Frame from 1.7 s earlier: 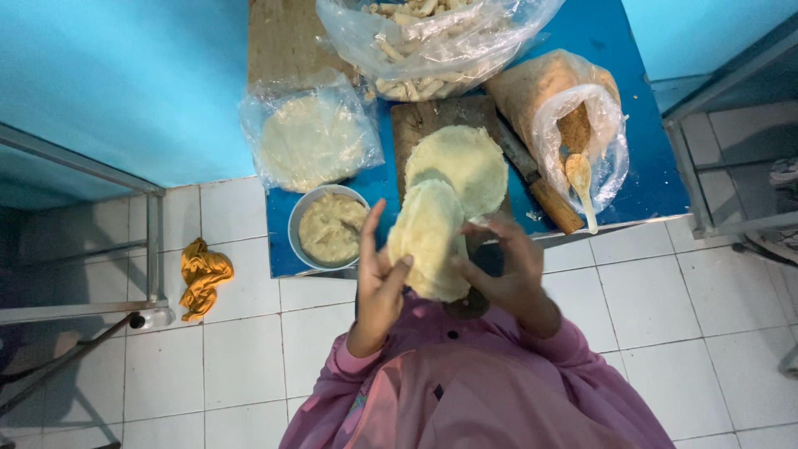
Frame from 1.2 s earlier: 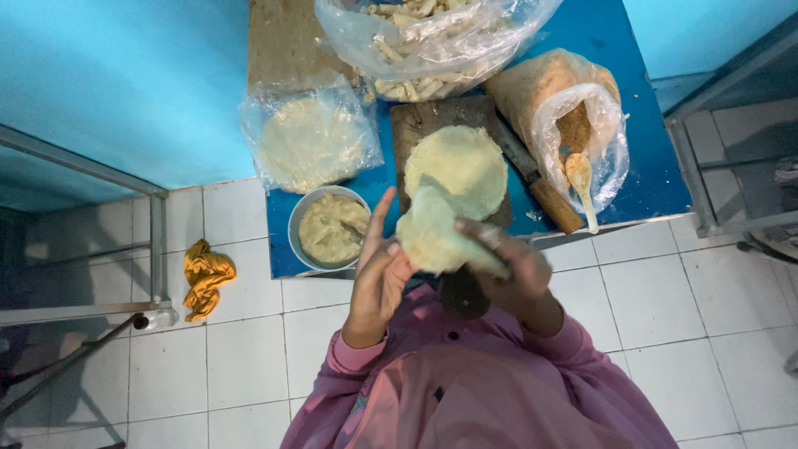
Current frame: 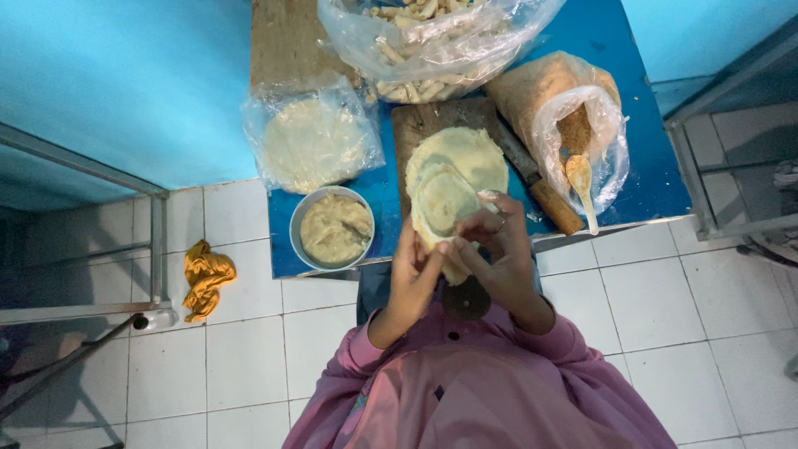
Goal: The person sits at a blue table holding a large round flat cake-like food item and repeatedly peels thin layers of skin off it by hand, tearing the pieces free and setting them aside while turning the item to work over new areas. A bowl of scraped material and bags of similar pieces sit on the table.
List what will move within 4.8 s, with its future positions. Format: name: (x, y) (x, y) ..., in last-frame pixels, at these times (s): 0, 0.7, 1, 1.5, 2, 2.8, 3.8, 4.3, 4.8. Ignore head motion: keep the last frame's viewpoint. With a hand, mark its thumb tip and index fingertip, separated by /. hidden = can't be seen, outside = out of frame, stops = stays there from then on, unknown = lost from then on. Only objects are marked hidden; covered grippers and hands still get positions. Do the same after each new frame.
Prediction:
stack of round yellow pastry wrappers: (444, 215) (447, 227) (425, 257) (386, 248) (336, 254) (340, 253) (428, 234) (434, 232) (438, 225)
thin pale pastry sheet: hidden hidden (476, 248) (503, 231) (472, 159) (454, 175) stops
left hand: (440, 247)/(428, 211) (438, 247)/(433, 238) (407, 244)/(410, 224) (348, 245)/(349, 223) (293, 264)/(289, 235) (302, 263)/(293, 234) (388, 252)/(410, 217) (433, 257)/(415, 210) (451, 259)/(427, 216)
right hand: (458, 244)/(487, 197) (454, 255)/(482, 191) (482, 241)/(497, 174) (534, 223)/(539, 167) (489, 175)/(477, 158) (459, 189)/(463, 162) (440, 239)/(452, 195) (458, 250)/(472, 211) (457, 248)/(490, 212)

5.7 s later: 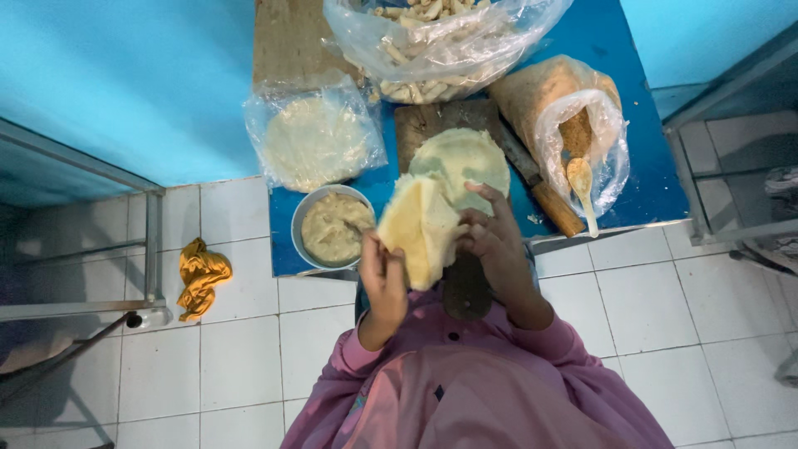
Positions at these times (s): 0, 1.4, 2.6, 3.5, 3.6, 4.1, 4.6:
stack of round yellow pastry wrappers: (411, 233) (305, 248) (330, 249) (434, 231) (434, 227) (439, 225) (441, 232)
thin pale pastry sheet: (441, 224) (554, 222) (459, 172) stops
left hand: (398, 245)/(397, 232) (265, 280)/(271, 239) (288, 275)/(288, 242) (420, 256)/(419, 221) (427, 255)/(421, 220) (436, 255)/(431, 243) (433, 253)/(429, 250)
right hand: (465, 230)/(476, 184) (554, 207)/(593, 160) (443, 218)/(441, 196) (455, 260)/(483, 224) (463, 258)/(488, 221) (456, 261)/(492, 230) (449, 276)/(479, 250)

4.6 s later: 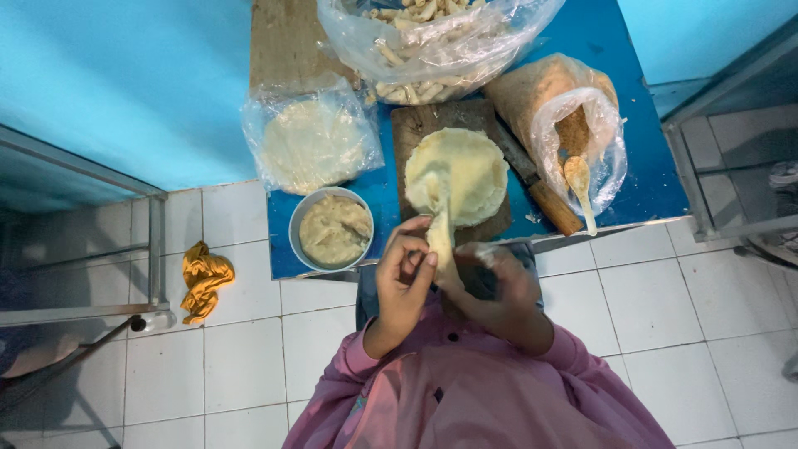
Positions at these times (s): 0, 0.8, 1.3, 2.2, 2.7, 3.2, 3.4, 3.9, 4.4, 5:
stack of round yellow pastry wrappers: (440, 232) (418, 235) (470, 228) (446, 228) (441, 230) (448, 235) (447, 235) (439, 231) (440, 221) (434, 225)
left hand: (433, 254)/(429, 251) (398, 240)/(389, 233) (409, 229)/(406, 207) (440, 256)/(434, 238) (442, 265)/(428, 247) (437, 264)/(435, 265) (439, 263)/(437, 265) (431, 255)/(423, 248) (434, 254)/(427, 232) (427, 251)/(413, 216)
right hand: (449, 277)/(478, 250) (431, 285)/(442, 250) (486, 236)/(566, 202) (449, 285)/(504, 228) (451, 285)/(504, 232) (444, 287)/(497, 235) (461, 272)/(498, 227) (447, 278)/(459, 239) (455, 259)/(477, 217) (449, 266)/(480, 221)

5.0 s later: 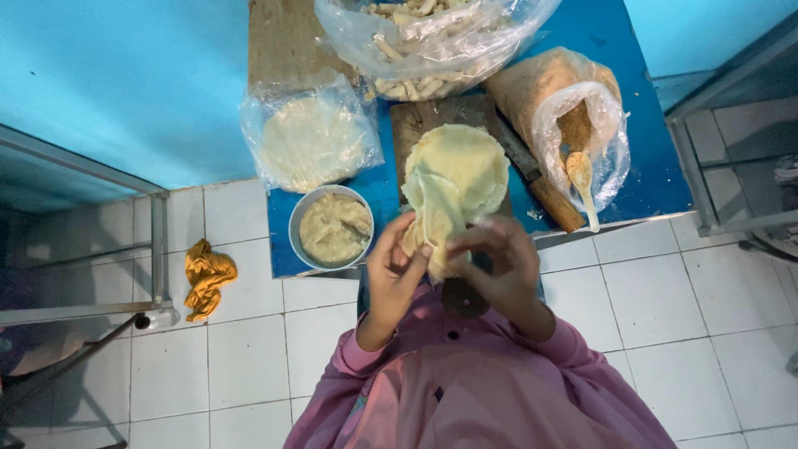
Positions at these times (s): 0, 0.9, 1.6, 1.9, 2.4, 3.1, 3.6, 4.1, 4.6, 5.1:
stack of round yellow pastry wrappers: (435, 222) (431, 220) (433, 222) (434, 224) (432, 231) (432, 254) (432, 253) (411, 239) (343, 245) (293, 263)
thin pale pastry sheet: hidden hidden hidden hidden (451, 218) (450, 236) (454, 241) (462, 222) (500, 233) (456, 168)
left hand: (428, 248)/(414, 213) (438, 260)/(417, 208) (444, 267)/(419, 213) (437, 260)/(417, 213) (434, 246)/(409, 212) (422, 244)/(410, 236) (437, 266)/(428, 249) (379, 243)/(377, 224) (296, 280)/(298, 241) (308, 293)/(255, 308)
right hand: (450, 263)/(481, 218) (453, 258)/(474, 220) (458, 259)/(484, 212) (460, 253)/(489, 214) (474, 235)/(497, 207) (463, 241)/(486, 203) (446, 252)/(472, 200) (477, 219)/(498, 179) (541, 207)/(561, 176) (453, 190)/(432, 154)

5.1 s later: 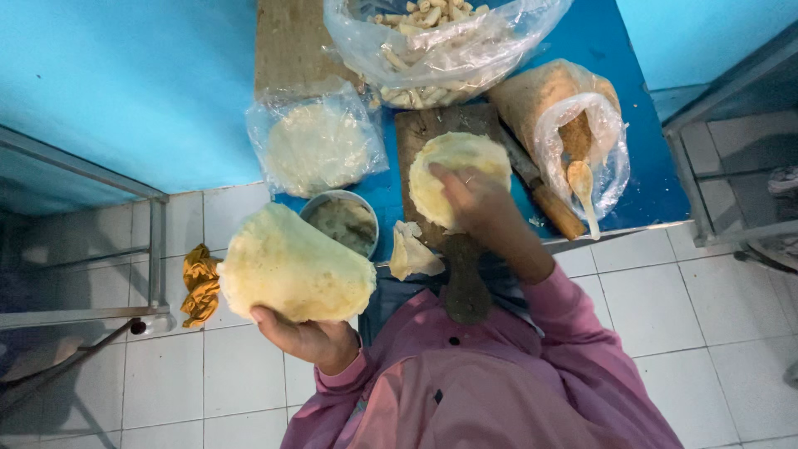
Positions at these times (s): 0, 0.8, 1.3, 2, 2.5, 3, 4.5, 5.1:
stack of round yellow pastry wrappers: (295, 268) (347, 260) (435, 226) (441, 225) (441, 230) (410, 232) (333, 282) (348, 269)
thin pale pastry sheet: hidden hidden hidden hidden hidden (461, 219) (459, 176) (458, 179)
left hand: (310, 298)/(257, 312) (310, 286)/(300, 252) (421, 252)/(421, 228) (434, 253)/(425, 236) (431, 246)/(427, 252) (363, 242)/(372, 232) (280, 292)/(301, 261) (299, 269)/(309, 260)
right hand: (454, 197)/(435, 162) (456, 204)/(457, 163) (437, 272)/(458, 237) (443, 262)/(470, 234) (447, 257)/(472, 232) (495, 220)/(506, 189) (453, 223)/(434, 199) (415, 239)/(398, 210)

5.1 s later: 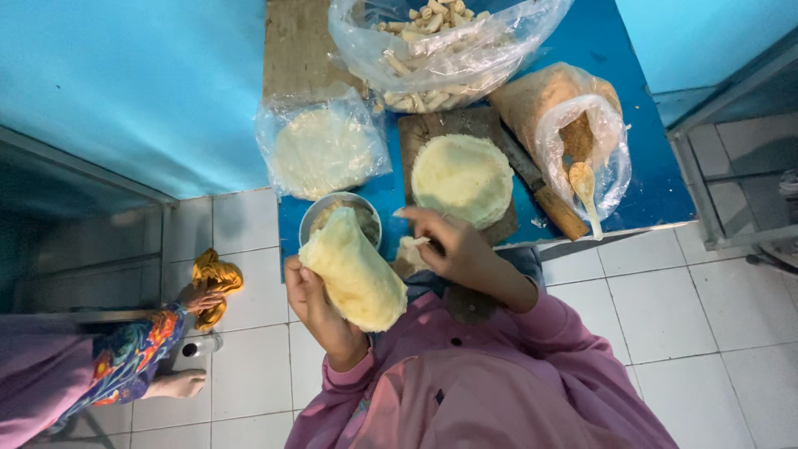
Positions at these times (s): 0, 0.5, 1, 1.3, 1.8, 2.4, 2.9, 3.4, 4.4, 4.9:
stack of round yellow pastry wrappers: (353, 271) (440, 284) (361, 135) (338, 139) stops
crumpled pale pastry sheet: (413, 254) (527, 218) (545, 217) (533, 205) (469, 199) (465, 202) (473, 214) (463, 207) (470, 213) (475, 205)
left hand: (305, 270)/(314, 262) (420, 249)/(414, 233) (334, 95)/(335, 76) (303, 87)/(293, 72) (463, 194)/(457, 175) (439, 170)/(451, 164) (456, 205)/(454, 200) (449, 184)/(446, 181) (459, 204)/(453, 192) (450, 203)/(439, 194)
right hand: (420, 241)/(402, 213) (543, 213)/(577, 172) (565, 203)/(602, 170) (547, 193)/(576, 153) (496, 186)/(518, 142) (501, 185)/(506, 141) (498, 188)/(515, 148) (500, 210)/(516, 153) (499, 211)/(512, 161) (528, 197)/(544, 147)

